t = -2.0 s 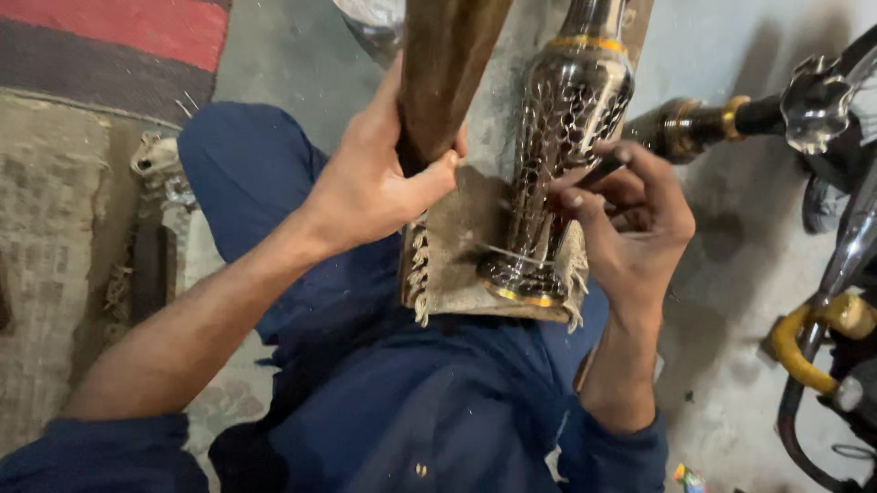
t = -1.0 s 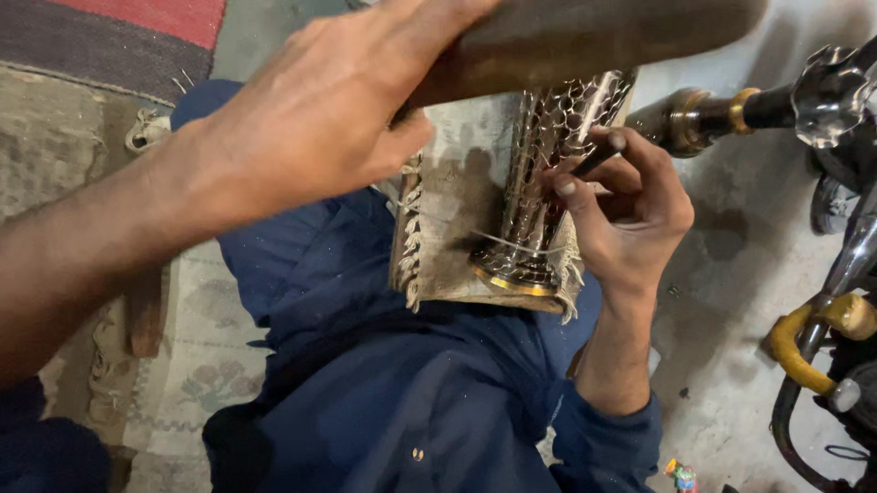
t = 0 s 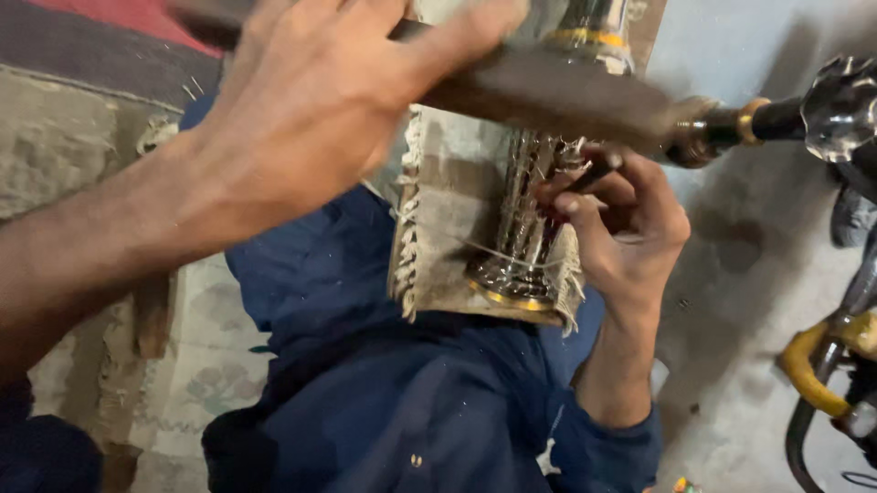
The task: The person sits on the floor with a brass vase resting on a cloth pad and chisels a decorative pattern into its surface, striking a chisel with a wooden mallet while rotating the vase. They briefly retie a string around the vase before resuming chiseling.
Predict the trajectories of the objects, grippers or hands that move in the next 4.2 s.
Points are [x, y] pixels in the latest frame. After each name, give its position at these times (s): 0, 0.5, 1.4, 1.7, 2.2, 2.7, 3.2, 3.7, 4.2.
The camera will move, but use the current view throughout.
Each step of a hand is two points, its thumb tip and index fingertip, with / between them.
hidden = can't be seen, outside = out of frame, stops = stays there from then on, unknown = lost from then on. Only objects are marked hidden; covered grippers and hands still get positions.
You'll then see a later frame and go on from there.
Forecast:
wooden mallet stick: [438, 71] [480, 17] [464, 54] [485, 63] [464, 71] [496, 25] [485, 43] [532, 11] [452, 71]
dark metal chisel: [582, 181] [597, 177] [592, 168] [594, 169] [588, 172] [591, 173] [594, 171] [611, 168] [628, 153]
left hand: [393, 76]/[501, 13] [407, 79]/outside [442, 138]/[449, 45] [415, 97]/[500, 21] [436, 69]/[512, 5] [440, 67]/outside [440, 51]/outside [462, 70]/outside [392, 114]/[449, 22]
right hand: [577, 196]/[598, 158] [572, 184]/[609, 150] [574, 179]/[610, 140] [576, 183]/[621, 140] [573, 184]/[607, 145] [577, 183]/[607, 140] [579, 186]/[604, 148] [588, 175]/[625, 136] [595, 167]/[622, 127]

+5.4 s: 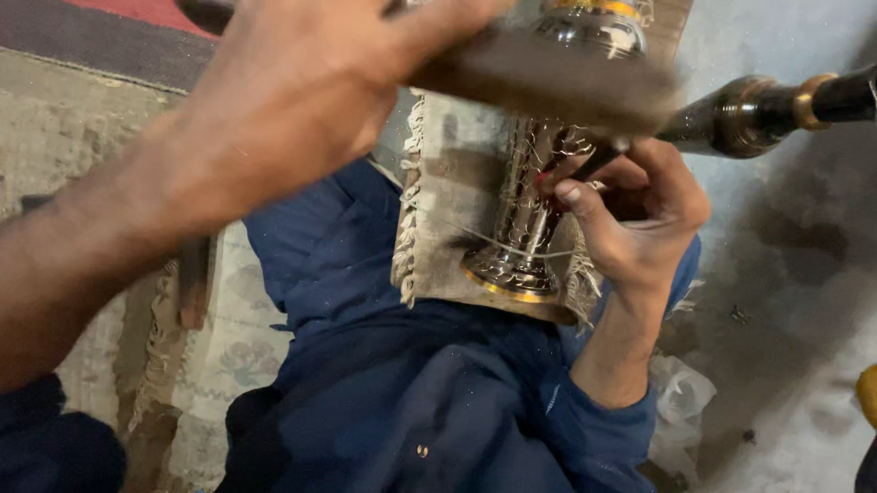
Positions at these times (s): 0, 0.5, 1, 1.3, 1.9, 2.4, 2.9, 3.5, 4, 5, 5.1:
wooden mallet stick: [445, 58] [443, 65] [520, 26] [486, 39] [442, 43] [357, 51] [361, 163] [361, 163] [356, 162] [336, 186] [344, 183]
dark metal chisel: [588, 167] [585, 170] [585, 173] [582, 173] [588, 165] [698, 147] [715, 177] [671, 253] [589, 180] [546, 150] [546, 159]
brass vase with engraved honeycomb pattern: [559, 130] [559, 130] [559, 130] [559, 130] [559, 130] [559, 130] [562, 124] [557, 128] [561, 112] stops
left hand: [413, 81]/[486, 2] [394, 70]/[451, 10] [408, 66]/[499, 7] [417, 67]/outside [412, 38]/outside [335, 135]/[344, 48] [509, 279]/[540, 260] [533, 318]/[559, 322] [356, 197]/[360, 150] [411, 249]/[416, 165] [360, 208]/[338, 120]
right hand: [571, 178]/[605, 141] [573, 184]/[595, 150] [573, 188]/[591, 150] [566, 183]/[591, 136] [571, 175]/[611, 122] [678, 162]/[686, 138] [694, 170]/[701, 167] [661, 253]/[708, 235] [569, 179]/[609, 154] [560, 182]/[549, 129] [553, 188]/[537, 130]

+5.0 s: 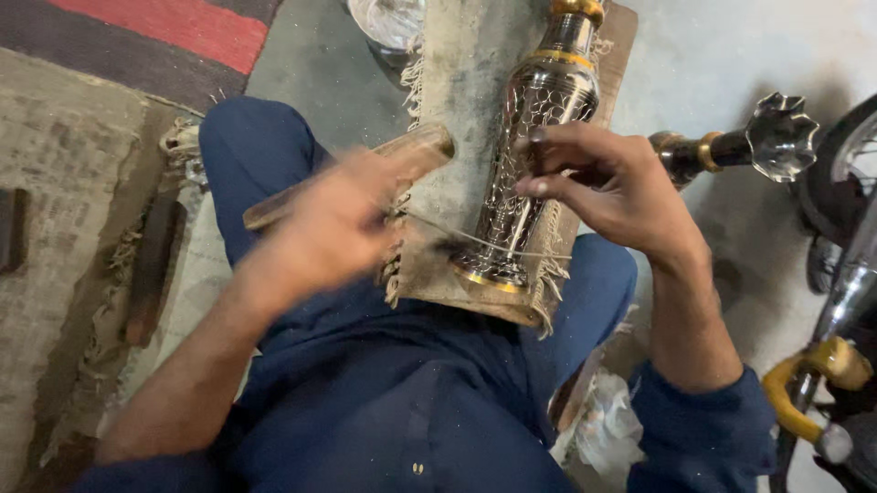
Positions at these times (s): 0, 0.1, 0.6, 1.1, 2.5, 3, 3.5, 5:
wooden mallet stick: [349, 178] [356, 176] [374, 185] [413, 179] [365, 138] [400, 154] [362, 131] [375, 153]
dark metal chisel: [532, 157] [532, 164] [522, 172] [522, 180] [519, 160] [523, 165] [522, 169] [619, 241]
left hand: [410, 240]/[423, 164] [362, 204]/[355, 122] [377, 239]/[368, 188] [370, 217]/[405, 142] [369, 186]/[374, 111] [352, 178]/[402, 113] [370, 182]/[397, 116] [513, 300]/[535, 295]
right hand: [542, 184]/[534, 141] [536, 188]/[525, 140] [526, 194]/[513, 151] [527, 195]/[517, 164] [519, 185]/[518, 143] [523, 187]/[517, 139] [525, 185]/[516, 141] [616, 239]/[636, 227]

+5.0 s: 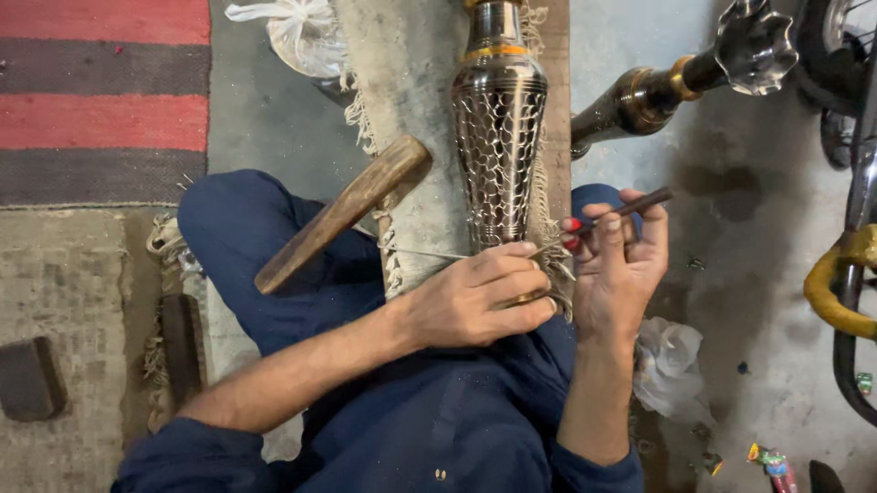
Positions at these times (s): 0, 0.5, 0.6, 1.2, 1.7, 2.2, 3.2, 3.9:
wooden mallet stick: [343, 215] [345, 205] [340, 177] [362, 146] [310, 155] [307, 161] [329, 136] [354, 138]
dark metal chisel: [614, 215] [542, 190] [535, 196] [521, 194] [519, 195] [510, 197] [516, 194] [522, 190]
left hand: [525, 313]/[544, 307] [346, 243]/[333, 205] [344, 236]/[329, 196] [323, 191]/[331, 113] [320, 158]/[376, 95] [312, 160]/[357, 102] [322, 130]/[357, 79] [338, 124]/[391, 82]
right hand: [611, 215]/[627, 195] [520, 196]/[540, 177] [515, 198]/[535, 180] [506, 199]/[535, 178] [502, 199]/[535, 185] [497, 200]/[525, 183] [503, 201]/[528, 181] [506, 194]/[542, 168]

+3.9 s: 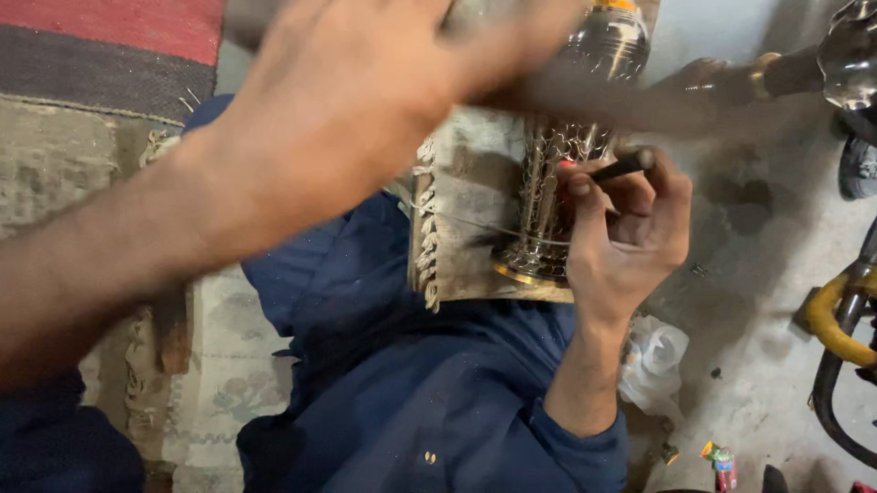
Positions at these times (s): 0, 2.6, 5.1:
wooden mallet stick: [480, 75] [655, 21] hidden
dark metal chisel: [608, 171] [631, 172] [620, 171]
left hand: [445, 56]/[541, 12] [502, 57]/outside unknown

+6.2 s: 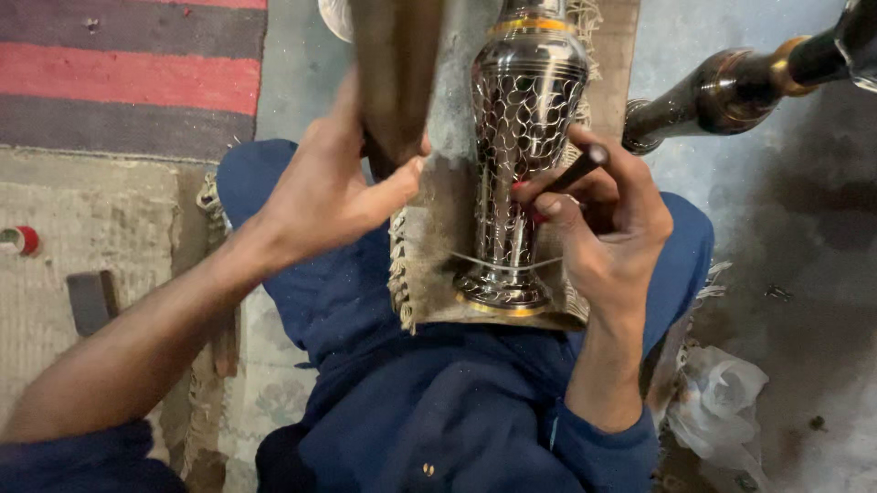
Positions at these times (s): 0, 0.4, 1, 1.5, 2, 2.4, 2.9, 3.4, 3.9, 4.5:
wooden mallet stick: [397, 68] [420, 58] [449, 42] [437, 75] [405, 76] [437, 10] [371, 92] [360, 217] [337, 219] [351, 195]
dark metal chisel: [566, 179] [566, 179] [562, 181] [558, 182] [554, 187] [569, 179] [661, 138] [640, 199] [623, 186] [523, 157]
brass vase with engraved honeycomb pattern: [522, 134] [522, 134] [522, 134] [522, 134] [522, 134] [522, 134] [522, 134] [522, 134] [521, 142] [499, 135]
left hand: [425, 139]/[411, 7] [423, 132]/[435, 1] [367, 94]/[424, 38] [391, 81]/[438, 32] [377, 71]/[414, 1] [389, 86]/outside [301, 151]/[346, 60] [417, 251]/[421, 203] [541, 333]/[562, 330] [348, 230]/[347, 178]
right hand: [547, 194]/[581, 143] [547, 192]/[582, 152] [543, 193]/[573, 156] [543, 194]/[569, 147] [547, 200]/[564, 152] [551, 184]/[583, 147] [650, 149]/[676, 111] [622, 203]/[660, 164] [599, 200]/[623, 154] [515, 170]/[519, 119]

